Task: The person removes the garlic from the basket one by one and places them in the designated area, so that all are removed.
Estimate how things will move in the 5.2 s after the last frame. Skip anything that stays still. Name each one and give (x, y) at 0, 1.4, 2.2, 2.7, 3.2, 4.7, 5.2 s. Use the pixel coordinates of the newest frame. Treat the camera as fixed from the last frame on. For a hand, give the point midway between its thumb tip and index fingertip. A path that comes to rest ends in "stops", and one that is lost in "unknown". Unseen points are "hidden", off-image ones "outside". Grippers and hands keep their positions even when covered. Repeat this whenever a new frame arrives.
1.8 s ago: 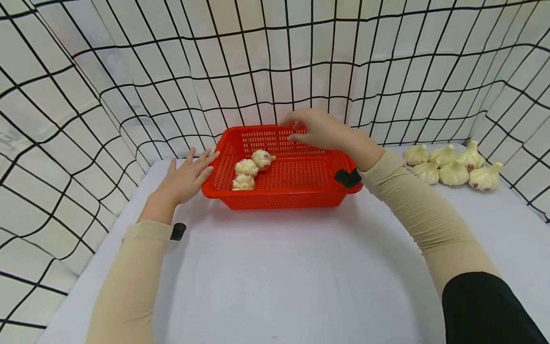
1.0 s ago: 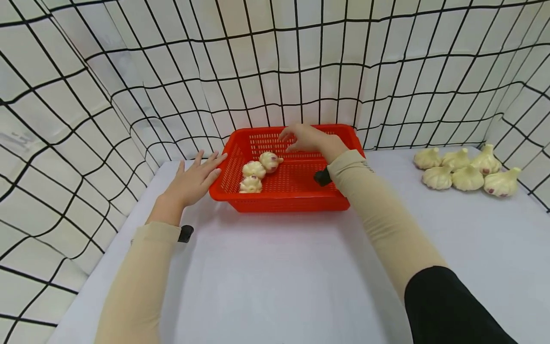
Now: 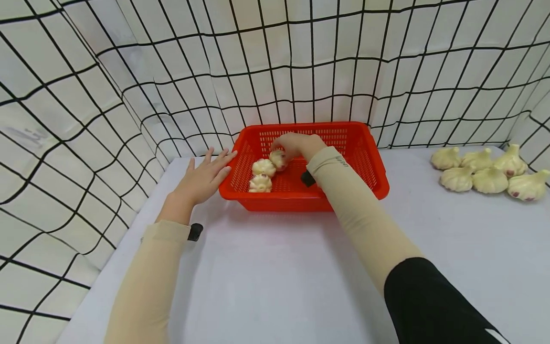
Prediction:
white garlic bulb: (278, 159) (286, 164) (292, 166) (294, 162) (298, 152) (341, 148) (371, 149)
right hand: (266, 158) (271, 163) (277, 166) (279, 165) (282, 155) (324, 154) (353, 153)

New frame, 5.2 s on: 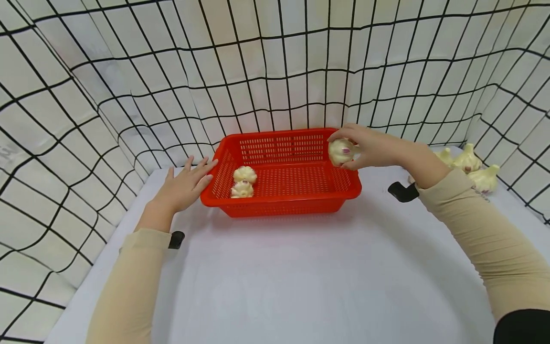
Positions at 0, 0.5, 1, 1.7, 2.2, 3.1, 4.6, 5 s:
white garlic bulb: (342, 152) (376, 153) (403, 166) (427, 182) (440, 190) (438, 193) stops
right hand: (327, 156) (359, 156) (384, 165) (407, 183) (417, 188) (418, 192) (406, 166) (374, 158)

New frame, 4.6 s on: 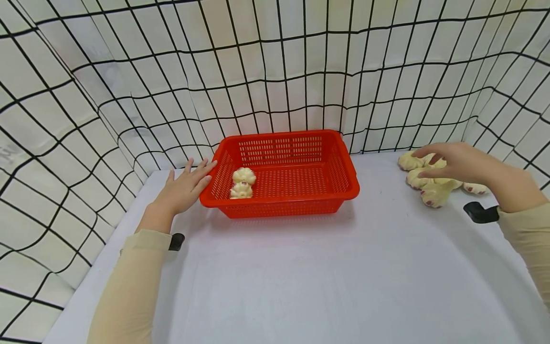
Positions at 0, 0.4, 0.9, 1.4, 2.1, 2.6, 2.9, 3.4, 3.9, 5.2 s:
white garlic bulb: (242, 191) (242, 191) (242, 191) (242, 191) (242, 191) (242, 191) (242, 191) (240, 192) (251, 192) (268, 188)
right hand: (403, 167) (372, 159) (326, 160) (287, 154) (257, 161) (243, 174) (239, 183) (228, 189) (232, 192) (244, 188)

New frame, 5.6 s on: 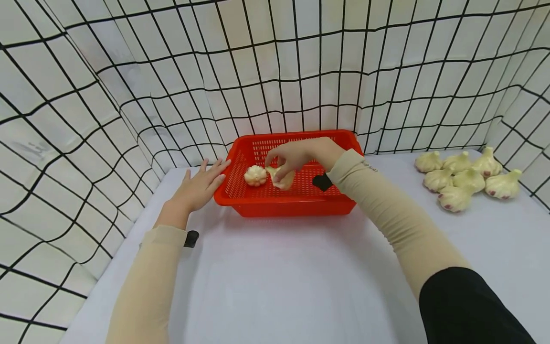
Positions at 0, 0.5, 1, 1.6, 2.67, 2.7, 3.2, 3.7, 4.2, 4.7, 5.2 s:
white garlic bulb: (283, 178) (290, 172) (301, 170) (322, 170) (386, 173) (389, 173) (423, 171) (466, 170) (503, 178) (519, 191) (504, 202)
right hand: (260, 175) (269, 168) (282, 167) (305, 169) (372, 171) (375, 171) (410, 168) (450, 166) (488, 167) (504, 182) (488, 198)

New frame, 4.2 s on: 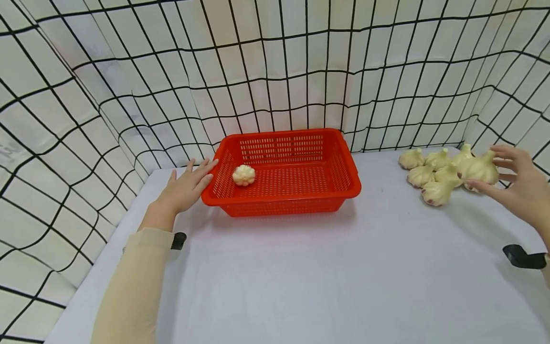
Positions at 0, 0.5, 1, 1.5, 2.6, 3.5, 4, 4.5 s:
white garlic bulb: (480, 173) (494, 186) (481, 196) (468, 194) (467, 196) stops
right hand: (466, 163) (480, 178) (467, 192) (450, 190) (453, 195) (450, 172) (412, 148) (364, 141)

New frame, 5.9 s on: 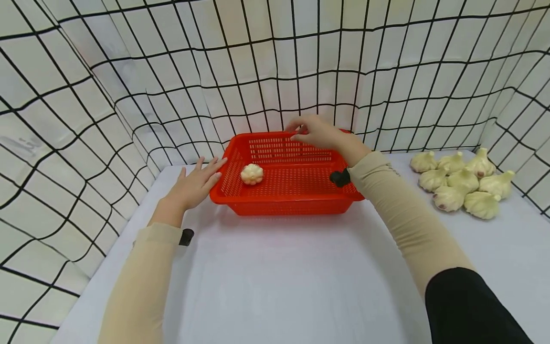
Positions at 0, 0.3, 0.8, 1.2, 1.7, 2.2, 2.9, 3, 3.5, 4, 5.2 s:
white garlic bulb: (252, 174) (252, 174) (252, 174) (252, 174) (253, 175) (270, 177) (278, 173) (279, 172) (278, 162) (283, 156) (324, 150)
right hand: (279, 137) (269, 144) (251, 156) (240, 172) (241, 177) (255, 179) (265, 178) (266, 177) (266, 168) (270, 162) (307, 155)

